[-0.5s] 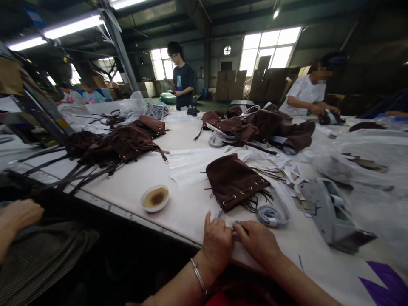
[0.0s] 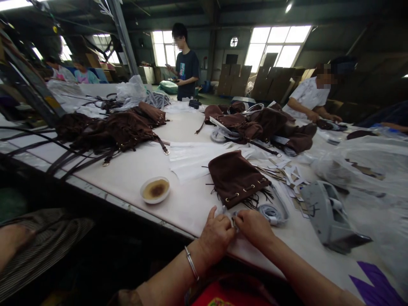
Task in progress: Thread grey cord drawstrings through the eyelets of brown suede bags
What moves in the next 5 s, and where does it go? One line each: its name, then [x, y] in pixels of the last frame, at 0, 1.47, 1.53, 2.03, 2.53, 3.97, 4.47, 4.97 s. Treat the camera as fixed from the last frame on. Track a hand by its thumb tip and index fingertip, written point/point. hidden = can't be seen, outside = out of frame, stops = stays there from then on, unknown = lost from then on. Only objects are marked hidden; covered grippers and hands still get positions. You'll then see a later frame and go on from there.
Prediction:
left hand: [233, 233]/[233, 234] [235, 232]/[234, 226] [235, 232]/[235, 224] [233, 229]/[230, 225] [227, 226]/[227, 226] unknown
right hand: [236, 217]/[239, 224] [243, 228]/[238, 233] [244, 228]/[238, 232] [245, 226]/[238, 226] [233, 226]/[237, 225] [285, 172]/[288, 173] [281, 173]/[284, 175] [282, 176]/[283, 179]

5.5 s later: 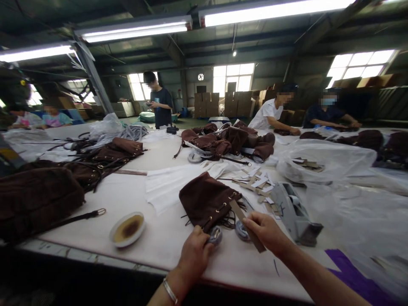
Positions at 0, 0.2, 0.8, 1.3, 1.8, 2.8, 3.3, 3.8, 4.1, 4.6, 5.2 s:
grey coiled strap with metal buckle: [215, 235] [210, 222] [207, 217] [209, 219] [209, 217] [217, 220] [223, 229] stops
brown and white cardboard strip: [247, 225] [241, 245] [224, 228] [224, 229] [222, 224] [228, 226] [232, 239] [232, 244] [232, 247] [234, 255] [228, 247]
left hand: [209, 242]/[212, 245] [209, 228]/[207, 233] [205, 219]/[204, 223] [207, 221]/[206, 227] [206, 220]/[206, 224] [215, 227]/[213, 231] [219, 239]/[221, 241] [218, 241]/[219, 245] [217, 241]/[218, 244] [217, 243]/[218, 244] [217, 241]/[218, 241]
right hand: [244, 218]/[250, 229] [237, 238]/[246, 249] [225, 228]/[226, 239] [222, 225]/[225, 235] [221, 226]/[224, 235] [226, 226]/[219, 230] [226, 232]/[228, 239] [227, 234]/[231, 243] [224, 235]/[227, 241] [225, 241]/[223, 235] [223, 242]/[220, 239]

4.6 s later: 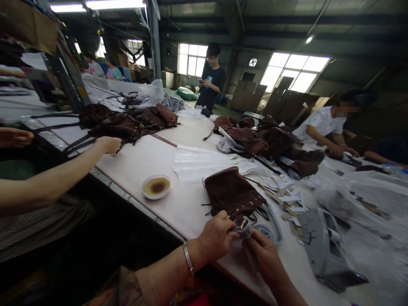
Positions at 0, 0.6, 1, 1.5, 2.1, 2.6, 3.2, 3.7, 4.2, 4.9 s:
grey coiled strap with metal buckle: [243, 226] [243, 226] [243, 231] [237, 228] [236, 226] [232, 234] [235, 240] [234, 239] [234, 240] [231, 240]
brown and white cardboard strip: [251, 253] [247, 244] [243, 238] [238, 232] [233, 225] [234, 229] hidden hidden [231, 234] [231, 233]
left hand: [237, 235]/[238, 237] [238, 234]/[239, 234] [236, 234]/[237, 237] [237, 235]/[235, 226] [231, 230]/[228, 232] [230, 238]/[231, 235] [235, 247]/[231, 242] [234, 244]/[232, 241] [233, 246]/[230, 241] [233, 250]/[232, 243]
right hand: [244, 237]/[241, 230] [244, 237]/[239, 232] [239, 235]/[238, 230] [243, 231]/[241, 229] [240, 264]/[240, 244] [237, 232]/[234, 235] [237, 232]/[232, 229] [235, 231]/[235, 237] [236, 236]/[238, 241] [237, 239]/[239, 246]

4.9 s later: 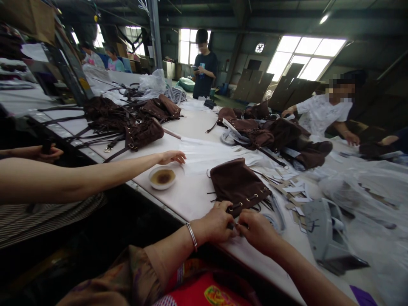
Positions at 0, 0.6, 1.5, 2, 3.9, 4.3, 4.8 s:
grey coiled strap with metal buckle: [235, 226] [235, 220] [241, 216] [242, 216] [241, 216] [242, 214] [240, 205]
brown and white cardboard strip: [235, 220] [235, 220] [240, 216] [239, 216] [239, 216] [241, 213] [237, 206]
left hand: [236, 235]/[235, 229] [236, 222]/[234, 225] [238, 218]/[238, 216] [237, 218]/[238, 215] [234, 220]/[237, 220] [235, 216]/[239, 216] [237, 211]/[240, 214]
right hand: [240, 225]/[242, 232] [242, 229]/[235, 219] [377, 251]/[366, 255] unknown

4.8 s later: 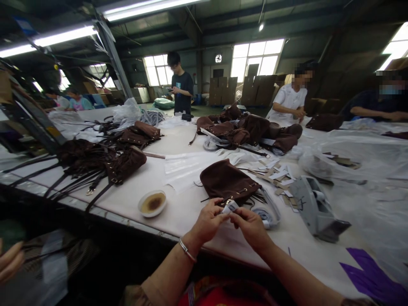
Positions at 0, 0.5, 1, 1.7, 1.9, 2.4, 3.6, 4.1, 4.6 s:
brown suede fringed bag: [228, 183] [228, 183] [228, 183] [228, 183] [228, 183] [228, 183] [254, 181] [244, 186] [235, 190]
grey coiled strap with metal buckle: [229, 207] [229, 208] [232, 232] [235, 231] [235, 236] [221, 228] hidden hidden [286, 213]
brown and white cardboard strip: [227, 209] [225, 211] [228, 233] [228, 235] [228, 235] hidden hidden hidden hidden
left hand: [228, 215]/[231, 216] [226, 215]/[230, 218] [226, 235]/[230, 233] [235, 249]/[242, 238] [224, 241]/[229, 232] [217, 231]/[217, 214] [245, 192]/[246, 190] unknown
right hand: [230, 214]/[233, 222] [232, 215]/[229, 220] [250, 229]/[244, 227] [243, 247]/[235, 242] [253, 245]/[243, 236] [243, 250]/[230, 245] [259, 192]/[250, 191] unknown

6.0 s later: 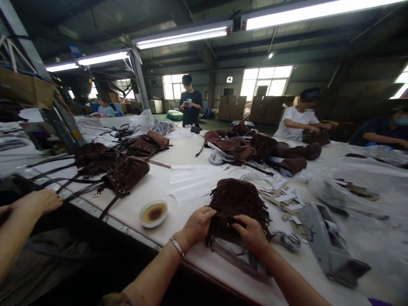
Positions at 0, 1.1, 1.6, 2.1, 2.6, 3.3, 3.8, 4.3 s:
left hand: [212, 220]/[220, 216] [234, 226]/[243, 241] unknown
right hand: [234, 223]/[230, 222] [235, 246]/[230, 245] [244, 274]/[238, 271] [253, 233]/[252, 238] [265, 234]/[260, 229] [238, 251]/[239, 266] [238, 262]/[244, 268] [240, 282]/[238, 290]

